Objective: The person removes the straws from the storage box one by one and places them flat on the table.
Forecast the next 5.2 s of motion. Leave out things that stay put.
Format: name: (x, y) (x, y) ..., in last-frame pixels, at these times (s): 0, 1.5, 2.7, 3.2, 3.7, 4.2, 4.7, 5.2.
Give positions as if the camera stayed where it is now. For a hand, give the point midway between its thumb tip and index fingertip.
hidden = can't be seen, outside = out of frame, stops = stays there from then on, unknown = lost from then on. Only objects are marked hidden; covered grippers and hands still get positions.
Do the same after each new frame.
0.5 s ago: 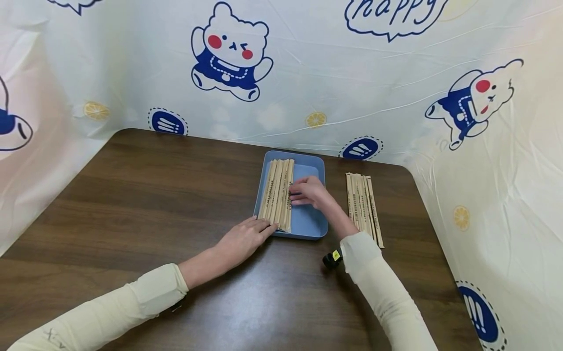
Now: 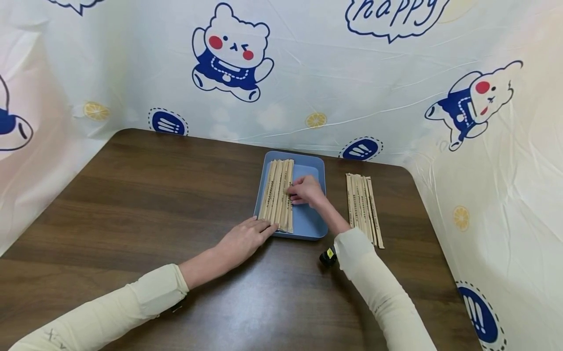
paper-wrapped straw: (288, 195) (295, 191) (347, 191) (375, 206) (382, 210) stops
right hand: (280, 189) (286, 184) (340, 182) (368, 196) (375, 202) (374, 204) (370, 202) (344, 187)

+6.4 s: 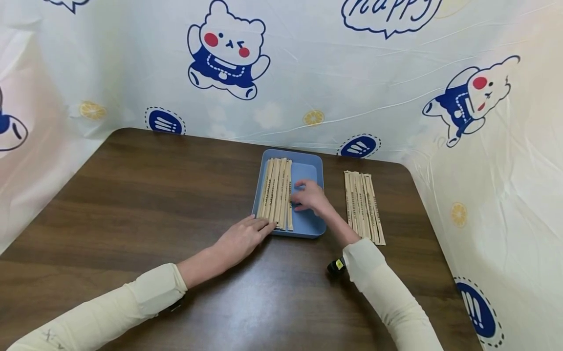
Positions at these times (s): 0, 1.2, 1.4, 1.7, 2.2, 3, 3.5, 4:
paper-wrapped straw: (289, 195) (297, 198) (299, 197) (305, 188) (333, 182) (348, 203) stops
right hand: (283, 192) (288, 195) (291, 194) (298, 188) (327, 180) (343, 199) (341, 200) (338, 194)

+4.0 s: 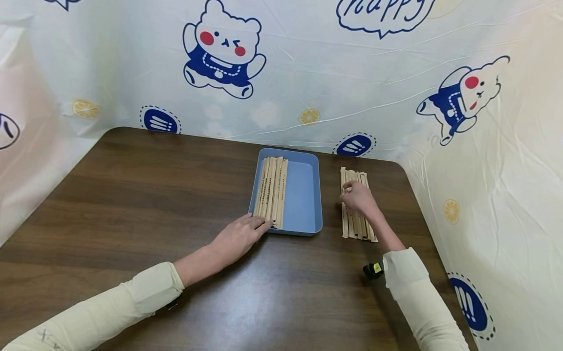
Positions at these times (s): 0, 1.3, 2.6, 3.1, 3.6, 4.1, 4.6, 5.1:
paper-wrapped straw: (284, 194) (284, 194) (295, 190) (322, 181) (342, 195) (343, 202) stops
right hand: (333, 193) (279, 190) (285, 188) (315, 175) (338, 189) (336, 196) (320, 186) (303, 195)

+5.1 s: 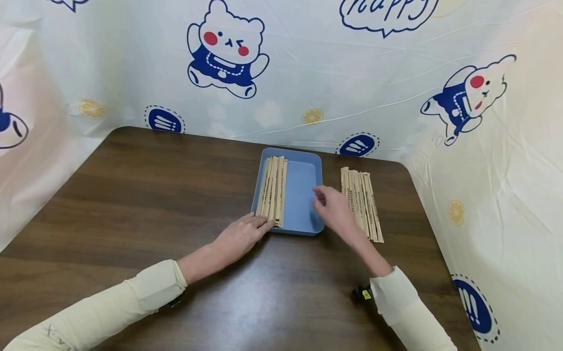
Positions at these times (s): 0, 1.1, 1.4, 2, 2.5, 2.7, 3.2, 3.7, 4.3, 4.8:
paper-wrapped straw: hidden hidden hidden hidden hidden (283, 194) (289, 194) (288, 187) (282, 181) (256, 175)
left hand: (258, 227) (258, 227) (264, 219) (276, 182) (277, 179) (276, 180) (281, 185) (283, 180) (276, 167) (251, 160)
right hand: (305, 195) (301, 233) stops

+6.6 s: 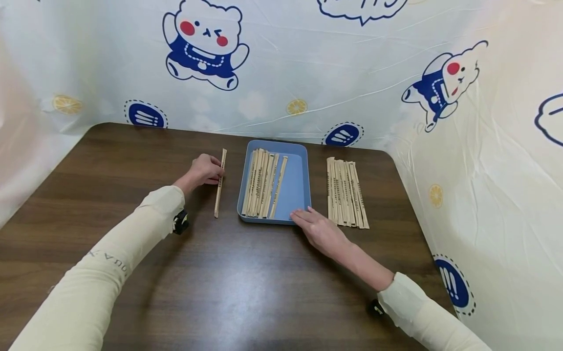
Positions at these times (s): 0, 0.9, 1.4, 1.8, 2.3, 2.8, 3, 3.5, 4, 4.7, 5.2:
paper-wrapped straw: (279, 187) (279, 187) (279, 187) (279, 187) (282, 187) (284, 188) (285, 187) (280, 177) (248, 160) (217, 176) (215, 179)
left hand: (214, 170) (249, 161) (271, 174) (273, 176) (273, 183) (274, 185) (273, 184) (273, 174) (241, 154) (210, 171) (208, 176)

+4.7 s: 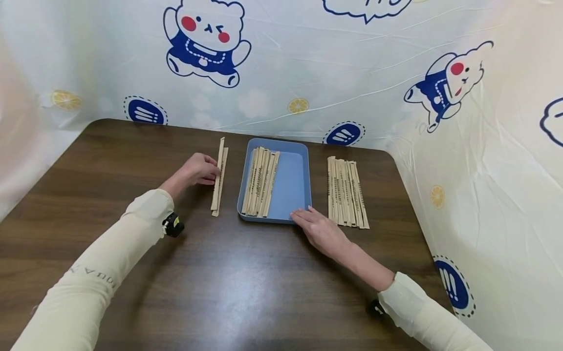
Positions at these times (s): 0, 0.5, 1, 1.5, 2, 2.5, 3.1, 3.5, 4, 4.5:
left hand: (211, 169) (208, 175) (208, 174) (229, 163) (255, 163) (267, 170) (273, 174) (271, 178) (271, 179) (267, 171)

